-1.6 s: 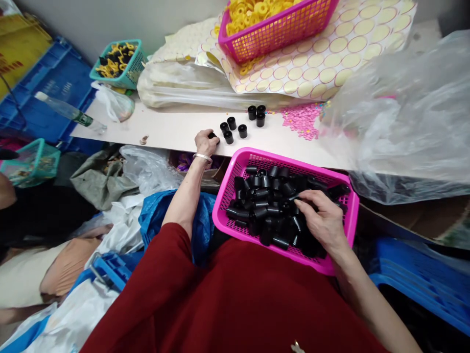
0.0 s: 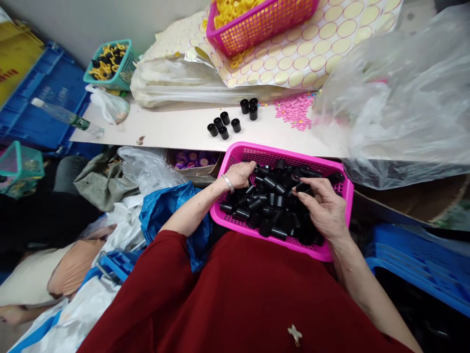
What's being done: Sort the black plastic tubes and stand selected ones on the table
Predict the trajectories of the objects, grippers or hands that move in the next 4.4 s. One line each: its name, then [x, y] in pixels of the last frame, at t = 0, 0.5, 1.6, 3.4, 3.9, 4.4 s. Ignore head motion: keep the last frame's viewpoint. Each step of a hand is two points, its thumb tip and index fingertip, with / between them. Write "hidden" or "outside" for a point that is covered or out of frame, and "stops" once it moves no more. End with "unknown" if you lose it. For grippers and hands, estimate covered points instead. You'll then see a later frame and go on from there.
black plastic tube: [302, 188] [312, 192] [284, 192] hidden [225, 109] [225, 109]
left hand: [245, 182]/[252, 174] [262, 170]/[265, 164] [282, 179]/[282, 181] unknown
right hand: [296, 193]/[300, 181] [314, 193]/[313, 180] [277, 197]/[286, 189] [251, 178]/[256, 169] [246, 177]/[247, 174] [279, 175]/[281, 173]

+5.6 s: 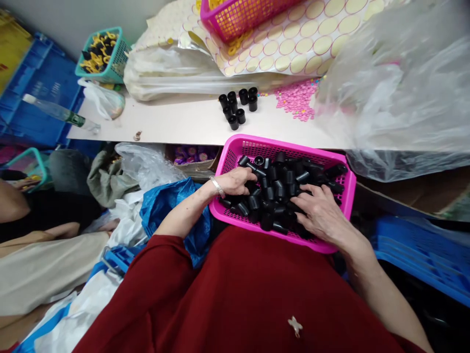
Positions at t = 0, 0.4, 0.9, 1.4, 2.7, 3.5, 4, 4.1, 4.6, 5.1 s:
black plastic tube: hidden [294, 190] [300, 189] [327, 194] [311, 191] [312, 192] [312, 192] [313, 194] [313, 195] [318, 198]
left hand: [248, 192]/[255, 184] [260, 196]/[263, 176] [263, 186]/[271, 176] [275, 197]/[280, 198] [294, 202]/[292, 189] [300, 207]/[292, 194] [302, 209]/[290, 196] [302, 209]/[292, 196] [305, 208]/[294, 191] [308, 193]/[302, 183]
right hand: [295, 207]/[290, 203] [295, 196]/[296, 181] [304, 192]/[305, 181] [331, 192]/[325, 184] [304, 196]/[312, 182] [303, 198]/[313, 184] [304, 198]/[314, 184] [304, 200]/[314, 185] [305, 201]/[315, 186] [304, 202]/[317, 189]

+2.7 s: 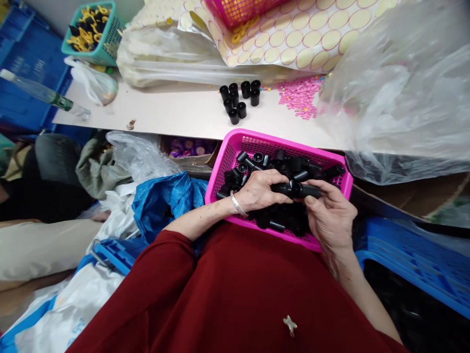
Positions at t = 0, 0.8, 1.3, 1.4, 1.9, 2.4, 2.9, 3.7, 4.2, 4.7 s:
black plastic tube: [311, 190] [311, 192] [311, 192] [312, 194] [313, 195] [318, 198] [322, 197] [314, 197] [310, 195] [314, 197]
black plastic tube: [281, 187] [285, 188] [287, 189] [287, 189] [288, 188] hidden hidden [295, 188] [289, 176] [288, 181]
left hand: [292, 201]/[290, 188] [298, 206]/[290, 193] [300, 209]/[289, 195] [300, 209]/[291, 194] [303, 208]/[293, 190] [307, 193]/[301, 182] [306, 189]/[300, 186] [309, 194]/[299, 169] [302, 184]/[290, 173] [300, 186]/[289, 175]
right hand: [303, 196]/[312, 181] [301, 197]/[312, 184] [303, 198]/[313, 184] [302, 200]/[313, 185] [304, 200]/[314, 186] [303, 202]/[317, 189] [307, 202]/[321, 189] [296, 200]/[312, 187] [305, 206]/[315, 193] [298, 201]/[311, 189]

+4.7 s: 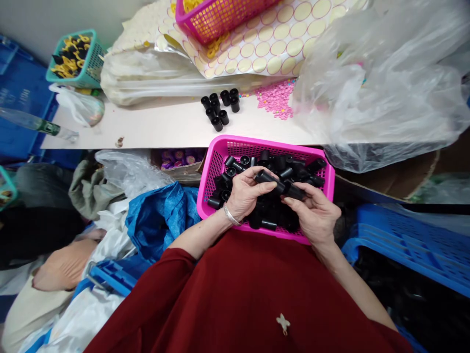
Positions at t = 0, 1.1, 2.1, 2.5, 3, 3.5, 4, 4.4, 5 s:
black plastic tube: [295, 192] [295, 192] [291, 192] [290, 192] [255, 169] [196, 123] [203, 122] stops
black plastic tube: hidden hidden hidden hidden hidden hidden [266, 164] [284, 178] [296, 182]
left hand: [278, 184]/[270, 175] [273, 177]/[266, 171] [284, 188]/[275, 183] [272, 181]/[264, 175] [265, 176]/[258, 166] [206, 128]/[200, 127] [242, 169]/[249, 167] [253, 178]/[258, 174] [254, 174]/[257, 168]
right hand: [283, 198]/[293, 185] [283, 197]/[292, 186] [278, 196]/[275, 184] [284, 196]/[285, 187] [261, 178]/[263, 155] [262, 165]/[258, 163] [260, 169]/[263, 160] [277, 183]/[284, 173] [286, 185]/[293, 174]

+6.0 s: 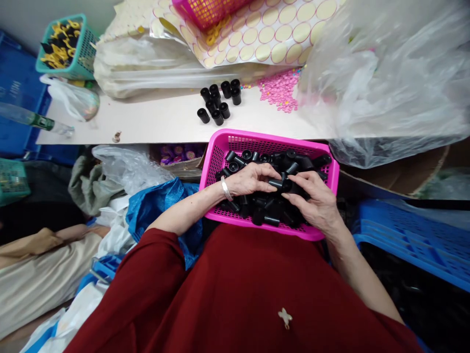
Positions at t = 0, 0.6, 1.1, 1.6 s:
left hand: [277, 191]/[282, 184] [277, 188]/[280, 181] [277, 185]/[279, 178] [286, 186]/[290, 179]
right hand: [285, 191]/[283, 178] [284, 192]/[281, 177] [282, 193]/[282, 177] [276, 195]/[277, 171]

